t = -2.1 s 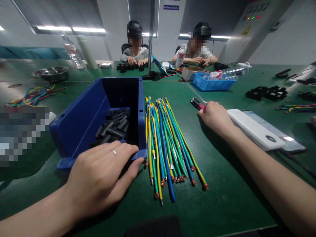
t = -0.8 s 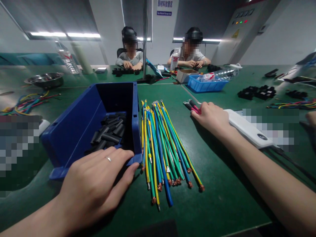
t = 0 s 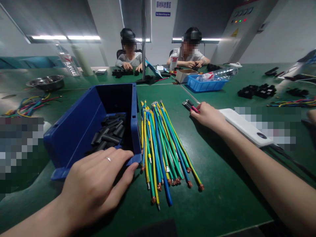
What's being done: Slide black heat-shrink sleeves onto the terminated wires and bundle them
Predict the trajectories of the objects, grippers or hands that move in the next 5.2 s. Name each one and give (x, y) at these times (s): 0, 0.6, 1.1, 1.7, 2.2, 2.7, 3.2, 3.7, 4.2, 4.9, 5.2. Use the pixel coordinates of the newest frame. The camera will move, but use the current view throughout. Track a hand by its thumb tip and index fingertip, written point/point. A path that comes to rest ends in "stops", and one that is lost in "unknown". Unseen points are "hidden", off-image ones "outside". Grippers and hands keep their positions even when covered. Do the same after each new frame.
sleeved red and blue wire bundle: (196, 110) (197, 114) (199, 119) stops
right hand: (191, 112)/(197, 112) (176, 114)/(177, 111) (168, 123)/(167, 118) (170, 123)/(168, 119) (170, 128)/(163, 123) (155, 145)/(146, 135) (161, 144)/(145, 135) (160, 141)/(146, 134) (161, 139)/(152, 138) (163, 134)/(158, 138) (163, 136)/(158, 137)

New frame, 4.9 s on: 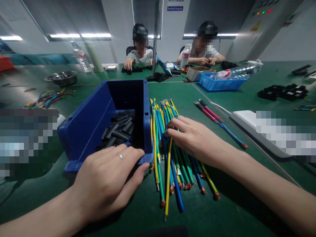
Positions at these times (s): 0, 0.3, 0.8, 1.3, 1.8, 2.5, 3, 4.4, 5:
yellow-green wire with ring terminal: (169, 159) (169, 159) (170, 161) (170, 159) (170, 160) (173, 160) (173, 160) (203, 158) (194, 149)
blue wire with ring terminal: hidden hidden hidden hidden hidden hidden hidden (186, 126) (188, 120)
right hand: (174, 134)/(168, 138) (175, 136)/(169, 137) (174, 137)/(170, 138) (174, 132)/(169, 131) (167, 143)/(166, 136) (167, 137)/(168, 138) (169, 134)/(167, 137) (179, 111)/(182, 120) (188, 106)/(189, 111)

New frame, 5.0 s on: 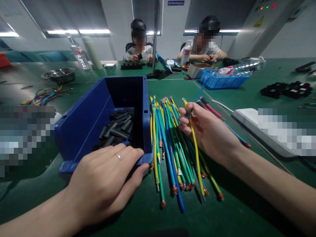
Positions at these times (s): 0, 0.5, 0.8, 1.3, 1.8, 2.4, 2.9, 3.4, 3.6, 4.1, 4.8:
yellow-green wire with ring terminal: (196, 148) (188, 157) stops
blue wire with ring terminal: (190, 118) (176, 120) (179, 126) (183, 127) (181, 127) (180, 126) (182, 132) (182, 133) stops
left hand: (143, 167)/(144, 159) (144, 166)/(145, 160) (144, 167)/(144, 159) (148, 165)/(137, 155) (149, 166)/(136, 146) (144, 165)/(137, 154) (141, 165)/(132, 154) (142, 165)/(134, 151) (144, 165)/(134, 159) (144, 164)/(133, 164) (131, 151)/(133, 143)
right hand: (190, 104)/(191, 109) (171, 121)/(163, 127) (172, 119)/(166, 130) (176, 116)/(170, 119) (172, 121)/(169, 128) (174, 118)/(169, 129) (173, 120)/(175, 140) (172, 121)/(175, 139) (172, 122)/(175, 141) (171, 122)/(175, 141) (170, 124)/(174, 145)

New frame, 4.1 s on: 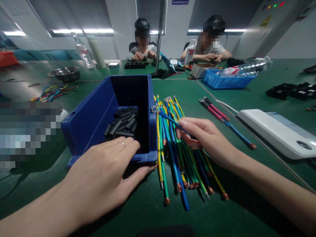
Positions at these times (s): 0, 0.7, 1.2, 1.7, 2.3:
blue wire with ring terminal: (188, 133) (186, 133) (180, 141) (182, 143) (179, 149)
left hand: (150, 162)/(138, 161) (137, 148)/(139, 140) (136, 154)/(145, 157) (140, 161)/(143, 157) (141, 164)/(151, 161)
right hand: (176, 120)/(179, 140) (176, 122)/(179, 143) (170, 136)/(183, 155) (169, 137)/(189, 152) (166, 146)/(192, 158)

